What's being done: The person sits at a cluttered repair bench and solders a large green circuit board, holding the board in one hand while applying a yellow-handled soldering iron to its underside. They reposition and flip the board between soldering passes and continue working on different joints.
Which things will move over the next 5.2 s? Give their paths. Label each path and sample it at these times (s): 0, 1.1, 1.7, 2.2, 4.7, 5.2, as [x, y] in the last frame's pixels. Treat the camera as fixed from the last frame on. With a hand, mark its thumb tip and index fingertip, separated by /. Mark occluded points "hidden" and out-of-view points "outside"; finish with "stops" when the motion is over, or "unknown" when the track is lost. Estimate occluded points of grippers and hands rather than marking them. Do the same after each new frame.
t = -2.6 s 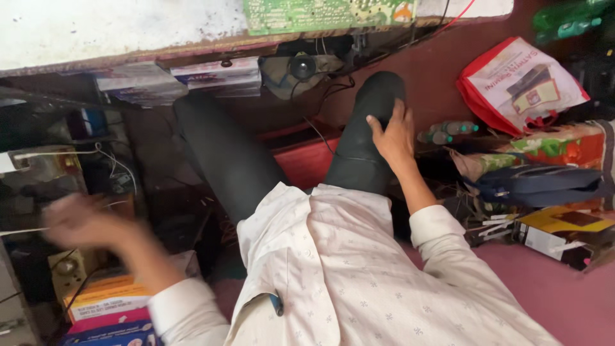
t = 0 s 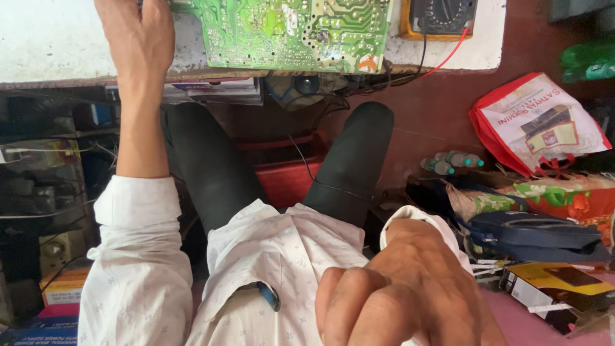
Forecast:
large green and brown circuit board: [293, 33] [293, 33] [293, 33] [293, 33] [291, 31] [353, 34]
thin black wire: [315, 181] [315, 181] [373, 145] [246, 134] hidden hidden
left hand: outside [141, 7]/outside [133, 93]/[116, 83] [238, 160]/[248, 146] unknown
right hand: [346, 258]/[365, 258] [337, 168]/[351, 153] [373, 149]/[367, 145] [249, 140]/[241, 121] [367, 84]/[377, 46] [318, 97]/[322, 69]

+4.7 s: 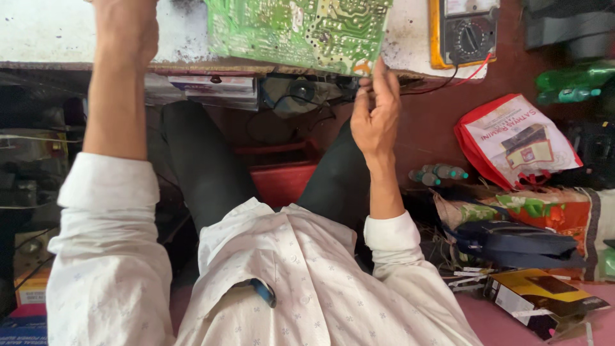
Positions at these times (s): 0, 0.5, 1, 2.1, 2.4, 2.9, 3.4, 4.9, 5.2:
large green and brown circuit board: [298, 31] [365, 33] [391, 31] [401, 35] [405, 50] [402, 47] [396, 34] [408, 26] [409, 25]
right hand: [364, 90]/[375, 54] [317, 100]/[322, 73] [521, 72]/[511, 32] [524, 71]/[504, 65] [533, 82]/[512, 95] [530, 76]/[517, 83] [514, 58]/[498, 72] [496, 54]/[502, 33] [495, 53]/[504, 33]

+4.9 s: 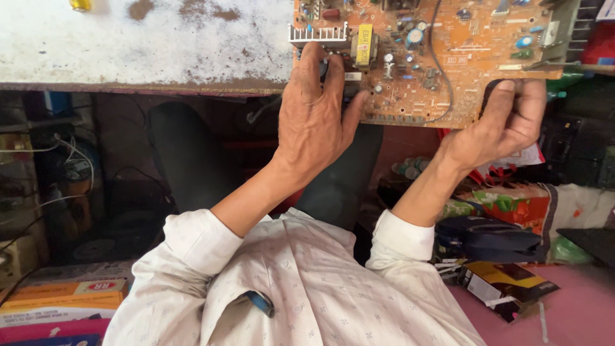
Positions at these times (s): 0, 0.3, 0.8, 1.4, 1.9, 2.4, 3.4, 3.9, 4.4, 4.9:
large green and brown circuit board: [428, 53] [428, 51] [432, 46] [409, 76] [403, 87] [407, 83] [413, 76] [415, 79] [405, 80] [406, 79]
left hand: [363, 96]/[337, 57] [362, 94]/[339, 58] [363, 94]/[342, 58] [305, 94]/[308, 52] [297, 105]/[308, 58] [315, 102]/[323, 77] [360, 109]/[388, 90] [357, 105]/[375, 89] [350, 105]/[356, 73] [324, 98]/[337, 85]
right hand: [507, 85]/[515, 66] [505, 84]/[515, 65] [506, 82]/[513, 63] [507, 80]/[505, 65] [500, 80]/[506, 63] [501, 76]/[514, 58] [505, 73]/[519, 53] [505, 70]/[505, 59] [502, 68]/[494, 68] [512, 70]/[529, 49]

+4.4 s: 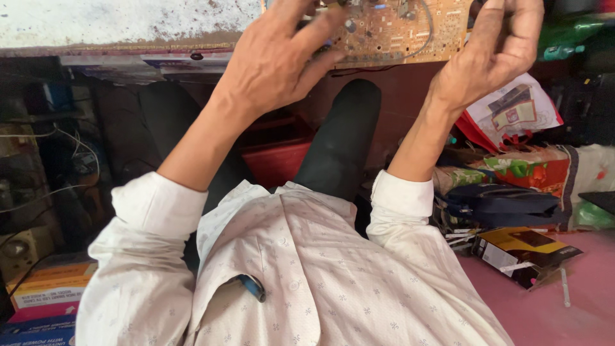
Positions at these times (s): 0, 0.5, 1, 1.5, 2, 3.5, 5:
large green and brown circuit board: [394, 27] [392, 20] [399, 17] [388, 30] [391, 29] [390, 13] [308, 6]
left hand: [335, 56]/[336, 17] [307, 51]/[317, 33] [316, 54]/[344, 26] [279, 53]/[270, 32] [309, 67]/[312, 40] [281, 33]/outside [268, 58]/[273, 33]
right hand: outside outside outside [501, 7]/outside [497, 7]/outside [490, 10]/outside [176, 31]/outside

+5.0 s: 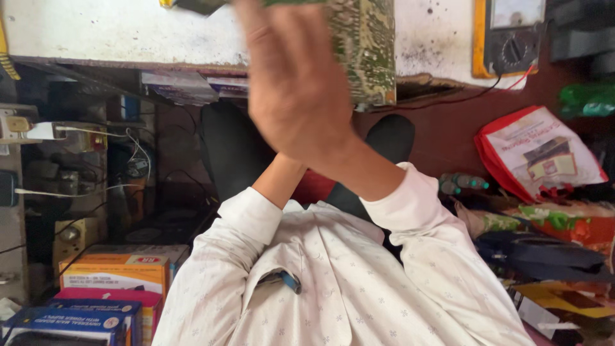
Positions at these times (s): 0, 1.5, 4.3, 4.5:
large green and brown circuit board: [360, 46] [368, 64] [348, 58] [348, 58]
yellow-handled soldering iron: hidden hidden [42, 36] [91, 49]
left hand: [316, 88]/[324, 68] [338, 69]/[362, 65] [39, 89]/[32, 105] [82, 68]/[70, 70]

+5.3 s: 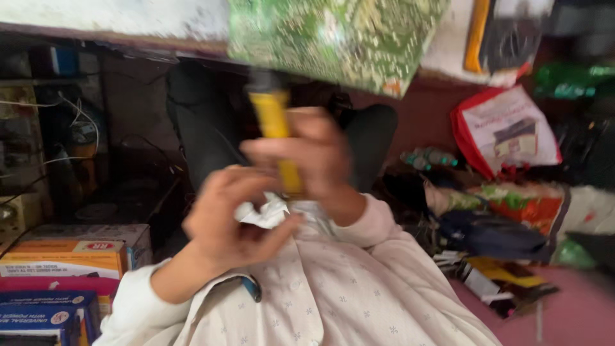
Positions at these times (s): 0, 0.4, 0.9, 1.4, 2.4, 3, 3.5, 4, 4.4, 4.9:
large green and brown circuit board: [332, 37] [332, 37] [332, 37] [332, 37] [332, 37] [332, 37] [332, 37] [332, 37] [309, 47] hidden
yellow-handled soldering iron: [267, 101] [453, 101] [438, 115] [395, 262] [124, 164] [100, 173] [180, 154] [221, 133] [271, 134] [334, 110]
orange-handled blade tool: hidden hidden hidden hidden hidden hidden hidden hidden [402, 72] [441, 126]
left hand: [298, 203]/[268, 177] [295, 161]/[291, 136] [257, 151]/[257, 132] [228, 204]/[223, 197] [167, 172]/[172, 148] [119, 182]/[130, 168] [191, 170]/[192, 173] [236, 145]/[228, 155] [277, 149]/[277, 149] [331, 130]/[322, 126]
right hand: [251, 166]/[236, 142] [467, 121]/[450, 114] [449, 129]/[434, 125] [474, 232]/[430, 226] [194, 188]/[169, 146] unknown

